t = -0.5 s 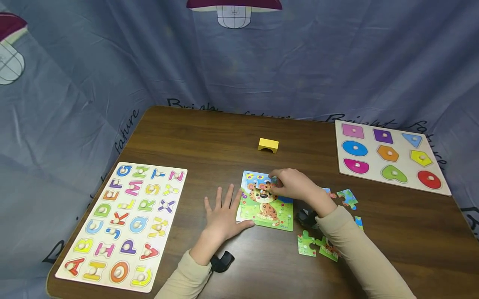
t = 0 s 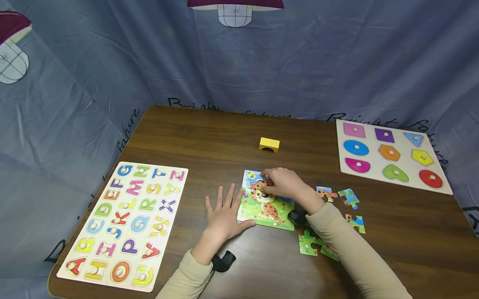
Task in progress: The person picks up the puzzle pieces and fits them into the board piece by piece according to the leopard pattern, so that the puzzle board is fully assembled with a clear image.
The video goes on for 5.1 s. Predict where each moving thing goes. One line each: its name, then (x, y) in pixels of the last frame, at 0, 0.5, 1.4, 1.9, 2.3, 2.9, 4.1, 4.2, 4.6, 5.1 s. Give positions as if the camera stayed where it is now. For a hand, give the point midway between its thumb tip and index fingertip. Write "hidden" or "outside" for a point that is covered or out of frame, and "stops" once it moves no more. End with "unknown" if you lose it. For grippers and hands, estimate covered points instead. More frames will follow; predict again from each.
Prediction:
leopard forehead puzzle piece: (326, 194) (326, 194) (326, 194) (326, 194) (327, 193) (306, 182) (273, 182) (272, 182) stops
right hand: (265, 184) (264, 183) (286, 179) (339, 194) (338, 197) (316, 186) (279, 185) (278, 185) (276, 184) (284, 181)

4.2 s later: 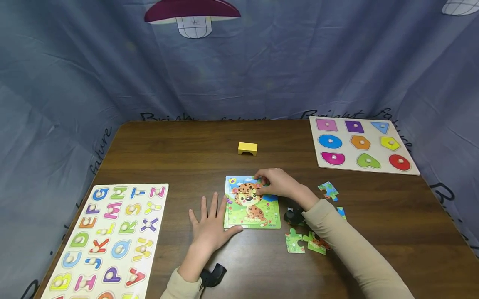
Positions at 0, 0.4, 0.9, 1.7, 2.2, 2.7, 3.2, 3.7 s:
blue corner puzzle piece with green leaves: (329, 190) (329, 190) (329, 190) (327, 190) (328, 190) (323, 191) (280, 186) (264, 187)
right hand: (259, 187) (258, 187) (265, 183) (330, 184) (334, 191) (333, 187) (291, 180) (275, 182)

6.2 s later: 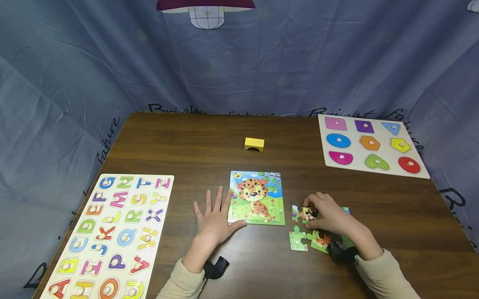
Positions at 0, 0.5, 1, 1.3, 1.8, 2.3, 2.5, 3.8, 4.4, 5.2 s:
puzzle piece with purple flower and leopard cheek: (300, 214) (300, 212) (275, 200) (247, 194) (241, 194) stops
right hand: (309, 219) (310, 216) (280, 203) (254, 197) (249, 197) (250, 197) (250, 197) (250, 197) (277, 193) (325, 217)

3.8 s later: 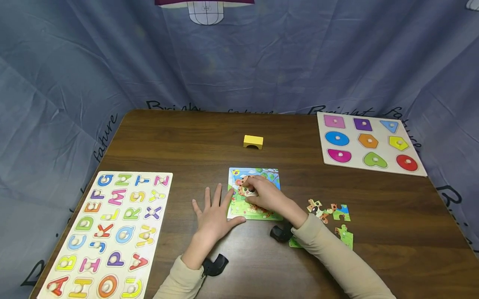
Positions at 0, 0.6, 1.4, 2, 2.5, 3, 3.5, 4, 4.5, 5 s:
leopard nose and face puzzle piece: (317, 209) (317, 209) (317, 210) (305, 205) (256, 194) stops
right hand: (249, 194) (276, 190) (324, 214) (311, 209) (264, 196) (261, 197) (261, 197) (260, 193) (259, 193) (265, 193)

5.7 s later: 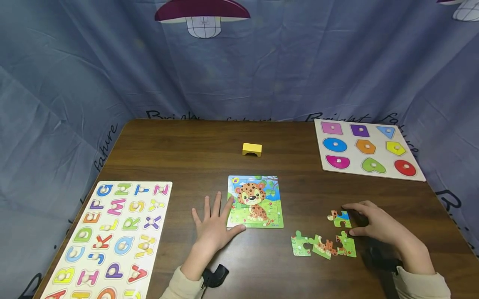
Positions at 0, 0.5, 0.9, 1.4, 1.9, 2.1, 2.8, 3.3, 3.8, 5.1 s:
blue and green puzzle piece with leopard tail tip: (341, 218) (340, 218) (305, 203) (272, 201) (271, 201) (271, 201) (271, 200) stops
green grass corner puzzle piece: (301, 245) (301, 245) (301, 245) (301, 245) (301, 245) (301, 245) (301, 245) (301, 245) (299, 242) (282, 243)
right hand: (350, 220) (351, 223) (315, 207) (280, 201) (279, 202) (278, 202) (273, 204) (295, 206) (307, 236) (294, 241)

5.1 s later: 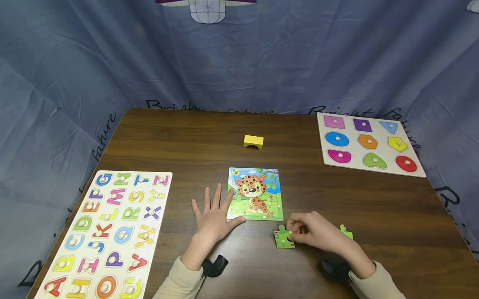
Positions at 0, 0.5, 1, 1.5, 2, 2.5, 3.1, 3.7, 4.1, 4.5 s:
green grass corner puzzle piece: (284, 238) (250, 206) (240, 207) stops
right hand: (294, 235) (259, 204) (251, 203) (248, 204) (247, 202) (247, 203) (247, 207) (245, 205) stops

